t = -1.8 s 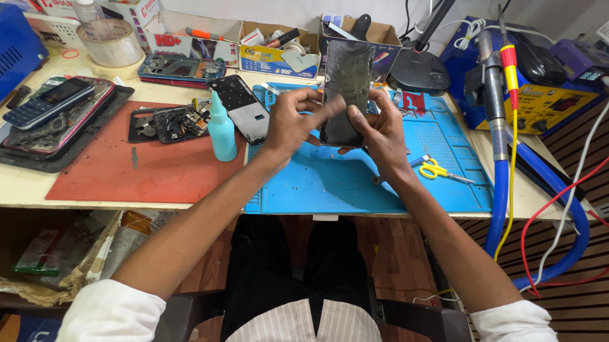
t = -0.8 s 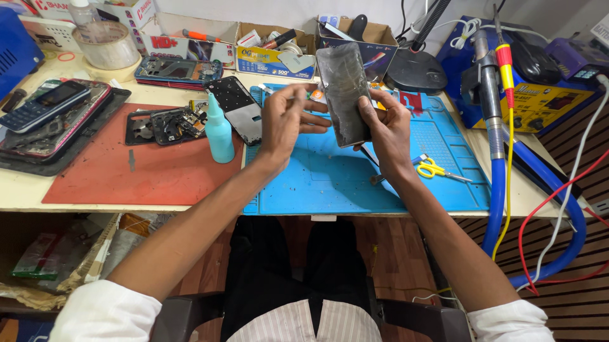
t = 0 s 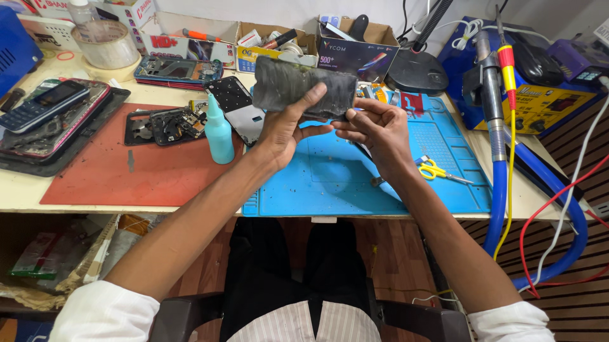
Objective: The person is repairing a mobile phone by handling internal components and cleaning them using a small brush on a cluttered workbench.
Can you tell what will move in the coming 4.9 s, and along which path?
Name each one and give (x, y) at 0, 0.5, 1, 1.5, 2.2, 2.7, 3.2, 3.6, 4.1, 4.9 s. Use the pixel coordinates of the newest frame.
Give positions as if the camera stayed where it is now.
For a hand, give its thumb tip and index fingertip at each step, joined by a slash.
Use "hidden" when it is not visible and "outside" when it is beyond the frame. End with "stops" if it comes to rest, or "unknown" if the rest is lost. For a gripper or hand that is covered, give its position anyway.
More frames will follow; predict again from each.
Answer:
cracked black phone screen: (304, 90) (306, 97) (305, 97) (309, 101) (307, 102) (310, 103) (311, 105) (308, 102) (314, 104) (312, 105)
left hand: (319, 95)/(321, 93) (328, 103)/(325, 91) (330, 101)/(325, 91) (334, 106)/(331, 98) (334, 105)/(335, 103) (336, 107)/(337, 108) (337, 110)/(340, 109) (334, 107)/(336, 106) (341, 112)/(342, 108) (340, 111)/(343, 110)
right hand: (350, 112)/(344, 105) (358, 109)/(351, 103) (365, 106)/(354, 99) (361, 108)/(357, 103) (361, 104)/(354, 101) (363, 102)/(354, 103) (359, 106)/(354, 109) stops

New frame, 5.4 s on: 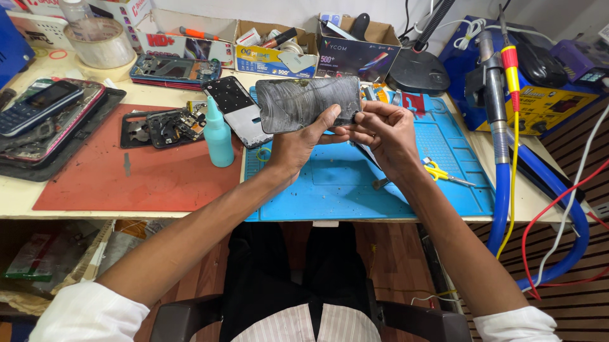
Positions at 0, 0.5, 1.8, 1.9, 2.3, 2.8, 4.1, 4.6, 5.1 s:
cracked black phone screen: (308, 105) (313, 105) (312, 108) (314, 110) (310, 106) (311, 105) (315, 101) (310, 100) (324, 109)
left hand: (336, 110)/(340, 109) (339, 113)/(341, 109) (341, 113)/(342, 109) (342, 116)/(344, 111) (338, 112)/(341, 111) (337, 115)/(338, 108) (338, 115)/(339, 111) (332, 107)/(333, 103) (348, 118)/(353, 116)
right hand: (363, 114)/(355, 108) (360, 109)/(356, 109) (368, 105)/(359, 109) (367, 103)/(360, 110) (362, 110)/(356, 110) (361, 120)/(355, 117) (352, 122)/(359, 129) (353, 115)/(355, 124) (357, 105)/(364, 125)

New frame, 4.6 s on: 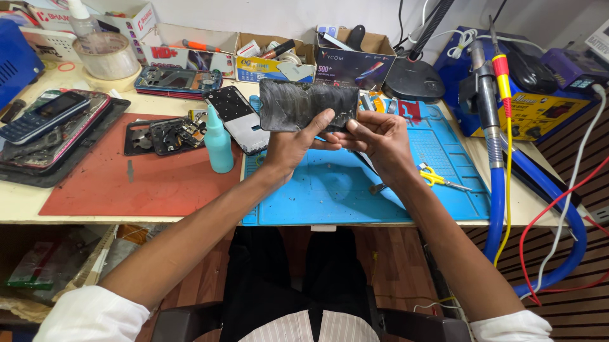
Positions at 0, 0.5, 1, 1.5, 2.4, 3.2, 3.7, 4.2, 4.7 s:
cracked black phone screen: (308, 106) (322, 115) (315, 108) (317, 108) (312, 105) (342, 132) (333, 141) (327, 150) (324, 151)
left hand: (330, 114)/(331, 109) (345, 124)/(351, 122) (331, 114)/(333, 110) (334, 111)/(335, 109) (328, 113)/(324, 109) (322, 113)/(326, 122) (322, 113)/(325, 118) (336, 116)/(326, 89) (336, 117)/(328, 89)
right hand: (351, 120)/(353, 129) (355, 111)/(362, 130) (348, 122)/(339, 118) (363, 107)/(350, 118) (340, 133)/(350, 101) (347, 126)/(346, 116) (358, 119)/(348, 101) (352, 119)/(340, 113) (352, 122)/(345, 123)

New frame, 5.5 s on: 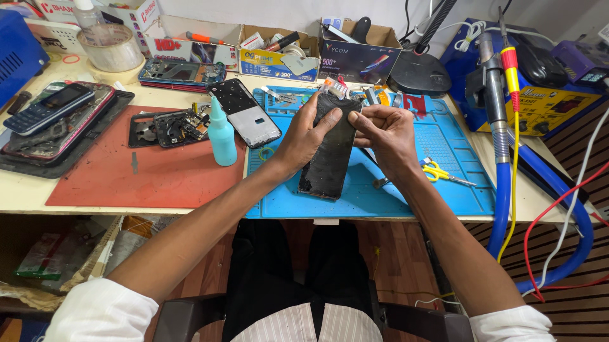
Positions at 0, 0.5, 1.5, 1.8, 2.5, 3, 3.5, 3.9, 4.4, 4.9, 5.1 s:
cracked black phone screen: (329, 145) (331, 145) (333, 145) (332, 146) (330, 151) (325, 149) (328, 137) (339, 128) (338, 118) (340, 113) (323, 114)
left hand: (340, 111)/(330, 86) (344, 110)/(336, 82) (328, 99)/(339, 104) (329, 96)/(327, 110) (327, 97)/(323, 110) (320, 97)/(319, 106) (324, 103)/(320, 108) (331, 107)/(326, 106) (321, 98)/(322, 103) (329, 104)/(335, 106) (315, 94)/(329, 97)
right hand: (355, 115)/(353, 119) (373, 98)/(359, 118) (362, 109)/(361, 110) (365, 105)/(360, 110) (357, 104)/(351, 113) (354, 103)/(352, 114) (356, 106)/(352, 113) (351, 113)/(358, 121) (352, 114)/(352, 118) (360, 107)/(354, 111) (366, 97)/(352, 115)

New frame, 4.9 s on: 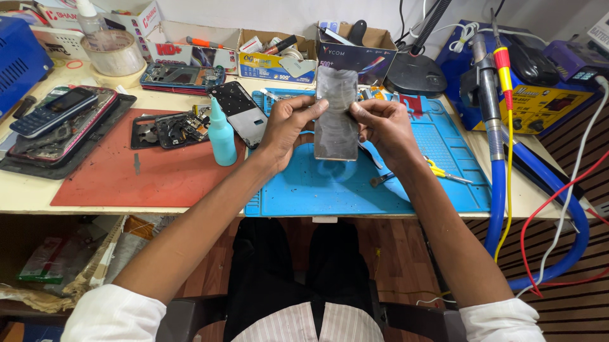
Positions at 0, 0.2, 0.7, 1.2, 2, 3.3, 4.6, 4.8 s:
cracked black phone screen: (336, 114) (319, 115) (297, 105) (303, 115) (306, 111) (305, 128) stops
small blue cleaning brush: hidden hidden (351, 110) (353, 113) (356, 82) (327, 129) (347, 135) (354, 112)
left hand: (325, 105)/(330, 107) (311, 95)/(324, 98) (273, 77)/(311, 83) (289, 89)/(316, 94) (290, 83)/(327, 84) (291, 75)/(326, 77) (292, 86)/(314, 84) (291, 84)/(320, 85)
right hand: (355, 107)/(350, 111) (361, 97)/(348, 115) (351, 123)/(346, 115) (352, 119)/(350, 110) (369, 98)/(363, 87) (350, 137)/(323, 129) (352, 142)/(347, 137) (361, 118)/(351, 103)

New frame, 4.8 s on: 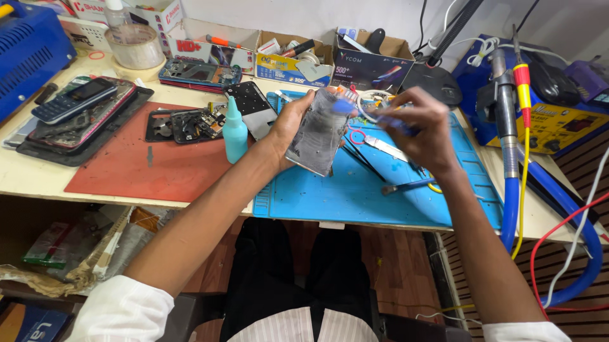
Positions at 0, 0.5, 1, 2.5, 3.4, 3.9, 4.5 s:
small blue cleaning brush: (374, 118) (360, 137) (380, 109) (374, 103) hidden hidden hidden
left hand: (313, 86)/(341, 89) (310, 86)/(343, 95) (314, 89)/(343, 96) (321, 85)/(355, 98) (335, 91)/(359, 107) (336, 92)/(361, 108) (338, 90)/(360, 79)
right hand: (380, 124)/(373, 109) (365, 146)/(361, 137) (383, 118)/(381, 102) (376, 111)/(378, 96) (348, 104)/(352, 84) (353, 103)/(361, 92) (371, 97)/(362, 91)

